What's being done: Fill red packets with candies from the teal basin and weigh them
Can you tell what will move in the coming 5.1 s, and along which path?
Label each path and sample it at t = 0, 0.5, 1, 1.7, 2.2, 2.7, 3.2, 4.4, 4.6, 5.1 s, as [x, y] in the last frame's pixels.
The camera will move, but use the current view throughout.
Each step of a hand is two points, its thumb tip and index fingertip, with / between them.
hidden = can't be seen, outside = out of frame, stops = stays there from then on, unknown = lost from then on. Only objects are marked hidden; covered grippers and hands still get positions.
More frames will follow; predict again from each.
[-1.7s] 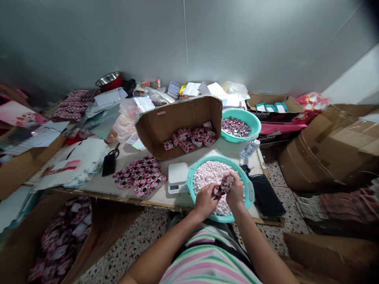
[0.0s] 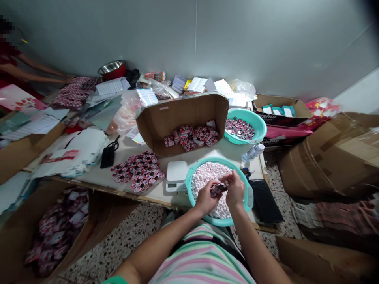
red candy packet: [218, 189] [214, 183] [211, 187] [209, 189] [213, 196] [213, 196] [212, 198] [173, 170] stops
handful of pale pink candies: hidden hidden hidden [230, 188] [221, 188] [220, 188] hidden hidden hidden hidden
left hand: [222, 196]/[220, 184] [214, 191]/[212, 181] [212, 194]/[211, 184] [208, 197]/[207, 186] [213, 204]/[216, 191] [213, 204]/[215, 192] [215, 206]/[215, 194] [171, 175]/[171, 168] [171, 174]/[173, 168] [164, 179]/[162, 168]
right hand: [234, 171]/[227, 176] [247, 174]/[240, 177] [212, 192]/[214, 190] [231, 174]/[232, 181] [226, 176]/[225, 182] [224, 176]/[223, 184] [226, 175]/[224, 184] [215, 196]/[216, 197] [210, 198]/[213, 195] [213, 199]/[215, 196]

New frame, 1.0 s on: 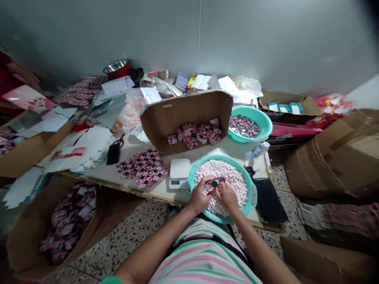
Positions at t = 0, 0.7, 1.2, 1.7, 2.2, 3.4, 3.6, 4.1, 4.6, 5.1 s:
red candy packet: [214, 185] [212, 186] [216, 193] [215, 194] [215, 195] [176, 167] stops
handful of pale pink candies: hidden [233, 185] [224, 185] [222, 185] hidden hidden hidden hidden hidden hidden
left hand: [214, 191]/[214, 181] [211, 194]/[210, 183] [215, 201]/[219, 188] [216, 200]/[217, 189] [218, 202]/[217, 191] [174, 172]/[174, 165] [174, 171]/[177, 165] [167, 176]/[165, 164] [154, 191]/[155, 188] [154, 189]/[156, 188]
right hand: [215, 190]/[217, 187] [235, 172]/[235, 179] [229, 173]/[228, 179] [228, 173]/[226, 181] [229, 172]/[227, 181] [218, 193]/[219, 194] [213, 195]/[216, 192] [216, 196]/[218, 193] stops

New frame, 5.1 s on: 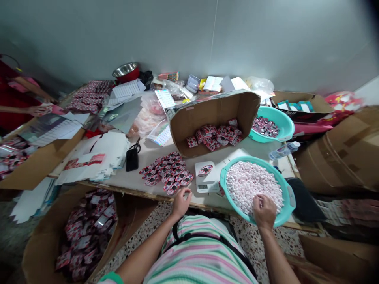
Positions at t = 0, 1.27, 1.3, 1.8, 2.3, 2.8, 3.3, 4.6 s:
right hand: [257, 198]/[257, 196] [248, 191]/[251, 194] [249, 190]/[252, 192] [214, 167]/[216, 169] [204, 167]/[205, 169] [204, 168]/[205, 168] [215, 164]/[219, 165] [221, 160]/[220, 166]

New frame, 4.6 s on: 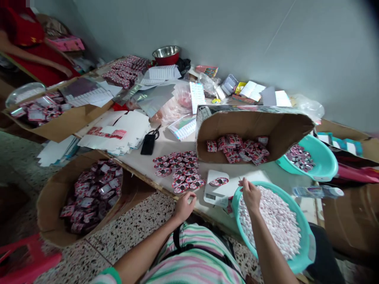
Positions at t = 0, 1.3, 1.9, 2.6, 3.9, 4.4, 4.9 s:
red candy packet: [219, 181] [219, 181] [219, 181] [219, 181] [219, 181] [221, 181] [247, 183]
left hand: [194, 198]/[196, 197] [202, 198]/[203, 197] [199, 196]/[201, 196] [193, 194]/[195, 193] [197, 195]/[198, 194] [223, 188]/[221, 176] [248, 190]/[254, 179]
right hand: [245, 178]/[239, 183] [261, 208]/[261, 209] [227, 180]/[226, 183] [222, 179]/[222, 180] [231, 181]/[231, 182] [260, 202]/[259, 205] [283, 222]/[276, 221]

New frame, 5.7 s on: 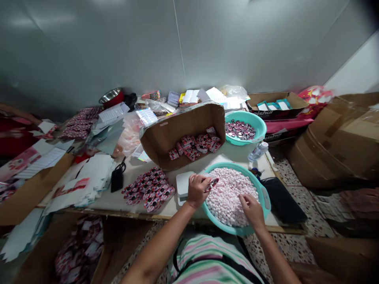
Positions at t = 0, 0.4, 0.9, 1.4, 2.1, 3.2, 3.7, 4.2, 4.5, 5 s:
red candy packet: [211, 184] [210, 189] [190, 206] [127, 218] [133, 202] hidden hidden hidden hidden hidden
red candy packet: hidden hidden hidden hidden hidden [192, 153] [193, 171] [208, 194] [216, 200] [219, 197]
handful of pale pink candies: hidden hidden hidden hidden hidden hidden hidden [233, 194] [228, 189] [228, 188]
left hand: [210, 188]/[212, 179] [212, 194]/[211, 183] [194, 211]/[188, 203] [128, 219]/[125, 215] [138, 202]/[133, 193] [192, 158]/[191, 151] [182, 167]/[193, 170] [209, 199]/[210, 189] [218, 205]/[221, 194] [221, 205]/[222, 192]
right hand: [239, 197]/[238, 199] [240, 198]/[239, 201] [243, 203]/[244, 203] [221, 199]/[225, 199] [214, 216]/[221, 216] [214, 193]/[221, 186] [220, 185]/[221, 189] [236, 181]/[236, 189] [233, 178]/[232, 184] [232, 177]/[229, 181]

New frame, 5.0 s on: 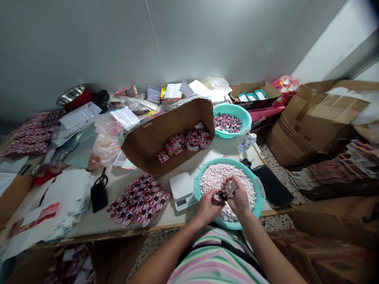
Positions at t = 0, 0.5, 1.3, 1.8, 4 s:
red candy packet: [220, 197] [221, 194] [221, 193] [221, 192] [200, 196]
left hand: [223, 205]/[223, 191] [226, 201]/[225, 188] [226, 201]/[226, 187] [227, 199]/[224, 187] [208, 201]/[204, 187]
right hand: [232, 176]/[229, 180] [231, 175]/[228, 177] [236, 173]/[232, 182] [234, 175]/[227, 184] [228, 193]/[228, 188]

